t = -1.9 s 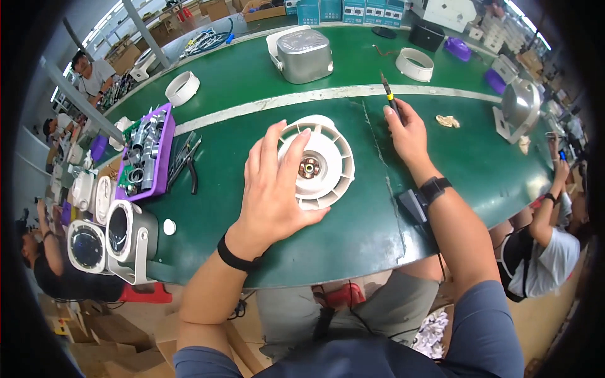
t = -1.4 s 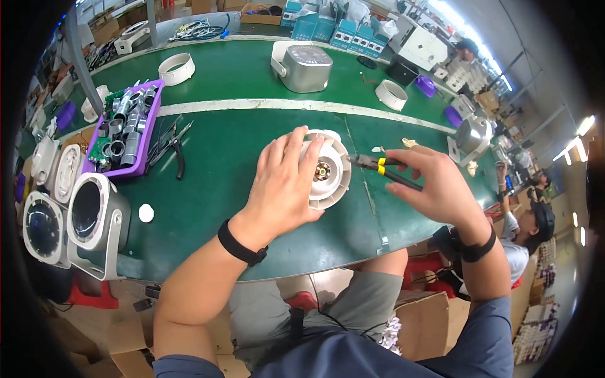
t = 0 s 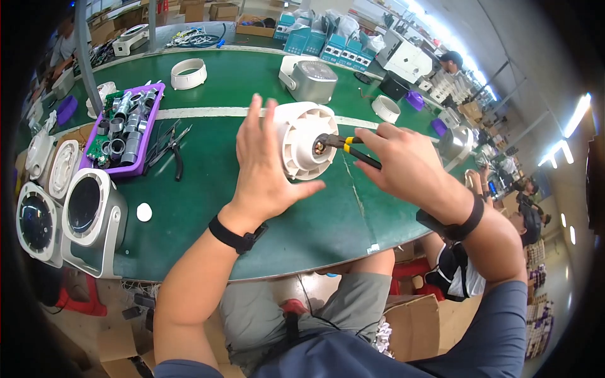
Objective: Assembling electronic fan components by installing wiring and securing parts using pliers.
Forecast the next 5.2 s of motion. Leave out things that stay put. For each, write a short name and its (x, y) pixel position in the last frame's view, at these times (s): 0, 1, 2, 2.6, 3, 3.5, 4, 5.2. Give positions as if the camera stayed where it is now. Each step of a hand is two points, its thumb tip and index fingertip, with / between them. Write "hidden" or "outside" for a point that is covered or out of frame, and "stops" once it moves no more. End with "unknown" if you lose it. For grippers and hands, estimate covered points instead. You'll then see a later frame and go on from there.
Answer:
yellow and black pliers: (350, 146) (325, 183) (326, 188) (333, 169) (328, 164) (329, 173) (328, 178) (394, 186)
white round fan motor housing: (304, 141) (293, 146) (292, 147) (288, 146) (287, 145) (288, 146) (292, 140) (272, 158)
copper motor stator with wire: (320, 146) (308, 162) (307, 162) (306, 158) (303, 159) (304, 161) (307, 161) (374, 175)
left hand: (312, 178)/(275, 102) (300, 158)/(276, 142) (295, 152)/(279, 138) (290, 150)/(275, 137) (291, 150)/(273, 139) (293, 151)/(275, 138) (296, 155)/(276, 138) (256, 138)/(241, 125)
right hand: (365, 166)/(369, 144) (330, 191)/(323, 198) (332, 200)/(328, 199) (340, 191)/(348, 159) (338, 185)/(342, 154) (332, 195)/(332, 186) (327, 191)/(332, 182) (393, 202)/(405, 181)

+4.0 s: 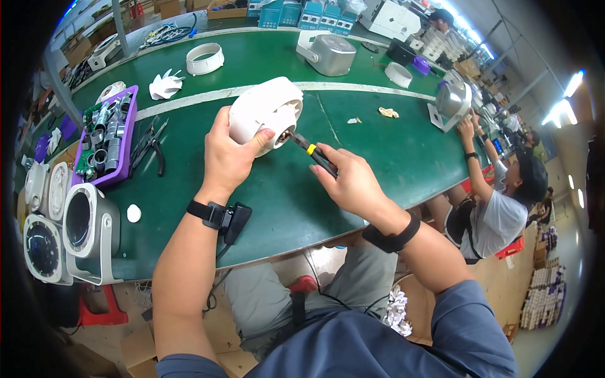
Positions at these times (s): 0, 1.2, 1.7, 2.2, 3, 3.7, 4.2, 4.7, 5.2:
yellow and black pliers: (312, 150) (391, 151) (374, 148) (355, 123) (334, 98) (345, 91) (349, 90) (353, 88) (354, 89)
white round fan motor housing: (267, 115) (254, 138) (257, 142) (261, 142) (264, 143) (341, 75) stops
copper motor stator with wire: (285, 135) (367, 142) (424, 141) stops
left hand: (272, 130)/(250, 116) (232, 120)/(218, 110) (227, 121)/(218, 111) (260, 166)/(236, 113) (261, 180)/(247, 117) (353, 154)/(355, 134) (439, 266)/(438, 263) (454, 291)/(461, 268) (457, 285)/(461, 263)
right hand: (311, 164)/(317, 153) (391, 169)/(402, 145) (376, 161)/(377, 152) (351, 134)/(346, 134) (335, 110)/(334, 101) (343, 101)/(340, 96) (351, 93)/(346, 94) stops

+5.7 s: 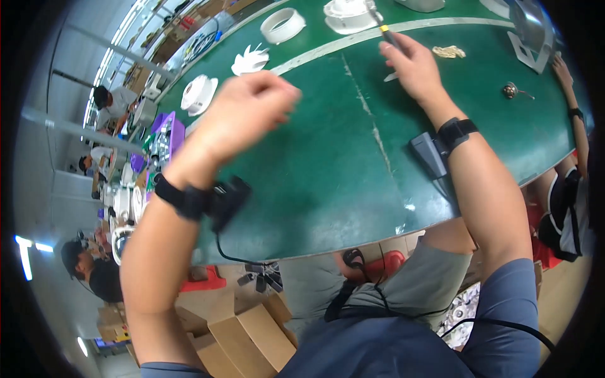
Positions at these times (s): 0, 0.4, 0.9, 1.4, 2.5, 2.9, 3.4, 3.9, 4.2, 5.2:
yellow and black pliers: (385, 30) (363, 36) (348, 34) hidden (370, 22) (369, 22) (367, 31) (405, 33) (399, 33) (382, 40)
white plastic fan blade: (250, 61) (250, 61) (252, 46) (505, 115) hidden hidden hidden hidden hidden hidden
white round fan motor housing: (199, 94) (199, 94) (199, 94) (199, 94) (199, 94) (199, 94) (199, 94) (199, 94) (199, 94) (246, 63)
copper motor stator with wire: hidden hidden hidden hidden hidden hidden hidden (221, 59) (221, 59) (234, 53)
left hand: (296, 95)/(293, 99) (245, 67)/(241, 81) (235, 49)/(234, 62) (467, 50)/(459, 66) outside outside (238, 123)/(240, 109) (280, 124)/(284, 114) (278, 127)/(284, 118) (261, 52)/(217, 46)
right hand: (381, 45)/(382, 39) (365, 52)/(366, 41) (352, 53)/(354, 51) (392, 48)/(404, 32) (369, 38)/(370, 37) (366, 39)/(370, 38) (368, 47)/(371, 45) (398, 47)/(400, 42) (396, 46)/(394, 42) (380, 54)/(384, 48)

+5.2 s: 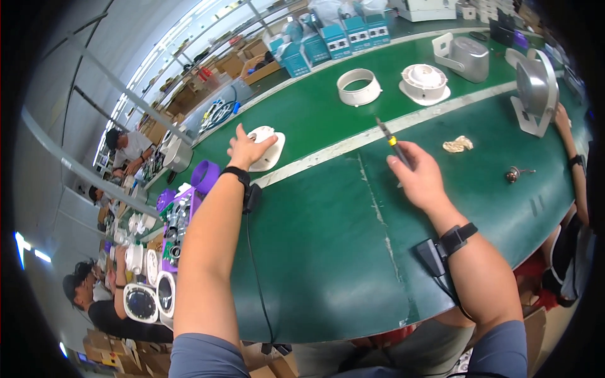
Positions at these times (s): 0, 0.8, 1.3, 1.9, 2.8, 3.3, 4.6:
yellow and black pliers: (392, 142) (393, 139) (389, 140) (407, 129) (307, 268) (307, 262) (303, 235)
white round fan motor housing: (264, 148) (298, 159) (302, 162) (303, 265) (320, 277) (315, 268) (285, 231)
copper motor stator with wire: (252, 138) (290, 145) (292, 190) (295, 261) (323, 267) (315, 261) (308, 226)
left hand: (278, 140)/(236, 126) (274, 187)/(244, 155) (317, 161)/(296, 133) (311, 278)/(284, 217) (316, 303)/(321, 254) (318, 291)/(314, 249) (291, 244)/(263, 205)
right hand: (390, 159)/(394, 148) (389, 155)/(393, 148) (388, 157)/(392, 146) (401, 146)/(403, 138) (320, 285)/(322, 258) (311, 281)/(335, 259) (324, 253)/(305, 216)

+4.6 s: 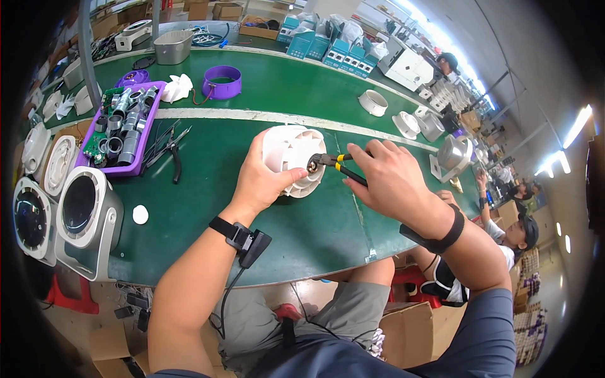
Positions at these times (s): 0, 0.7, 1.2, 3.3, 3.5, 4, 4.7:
yellow and black pliers: (339, 163) (340, 167) (334, 181) (398, 185) (378, 195) (370, 168) (413, 153)
white round fan motor housing: (294, 161) (295, 158) (291, 152) (256, 156) (255, 157) (252, 157) (263, 162)
copper motor stator with wire: (314, 164) (314, 167) (311, 166) (376, 183) (376, 183) hidden hidden
left hand: (304, 173)/(278, 130) (304, 171)/(285, 141) (301, 169)/(281, 141) (252, 143)/(235, 129) (254, 146)/(239, 132) (257, 148)/(245, 131) (277, 187)/(261, 136)
right hand: (353, 180)/(354, 148) (353, 186)/(353, 159) (340, 190)/(340, 200) (401, 208)/(408, 185) (383, 210)/(388, 194) (369, 185)/(378, 172) (408, 168)/(415, 157)

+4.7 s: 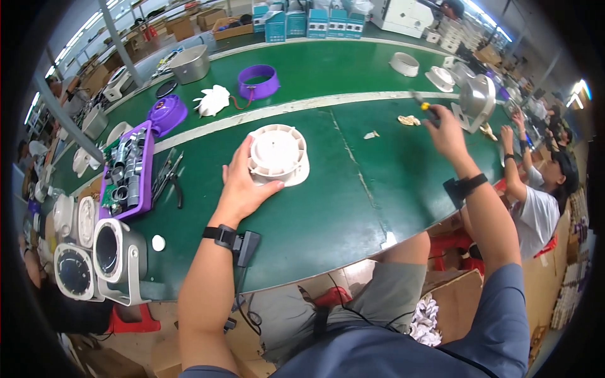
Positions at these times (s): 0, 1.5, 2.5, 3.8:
yellow and black pliers: (425, 107) (249, 77) (254, 71) (455, 222)
white round fan motor housing: (278, 155) (367, 58) stops
white plastic fan blade: (213, 100) (213, 100) (228, 94) hidden
left hand: (277, 185)/(247, 139) (214, 149)/(208, 143) (219, 150)/(211, 142) (203, 151)/(196, 142)
right hand: (424, 125)/(429, 111) (250, 99)/(258, 87) (250, 90)/(256, 83) (460, 239)/(458, 229)

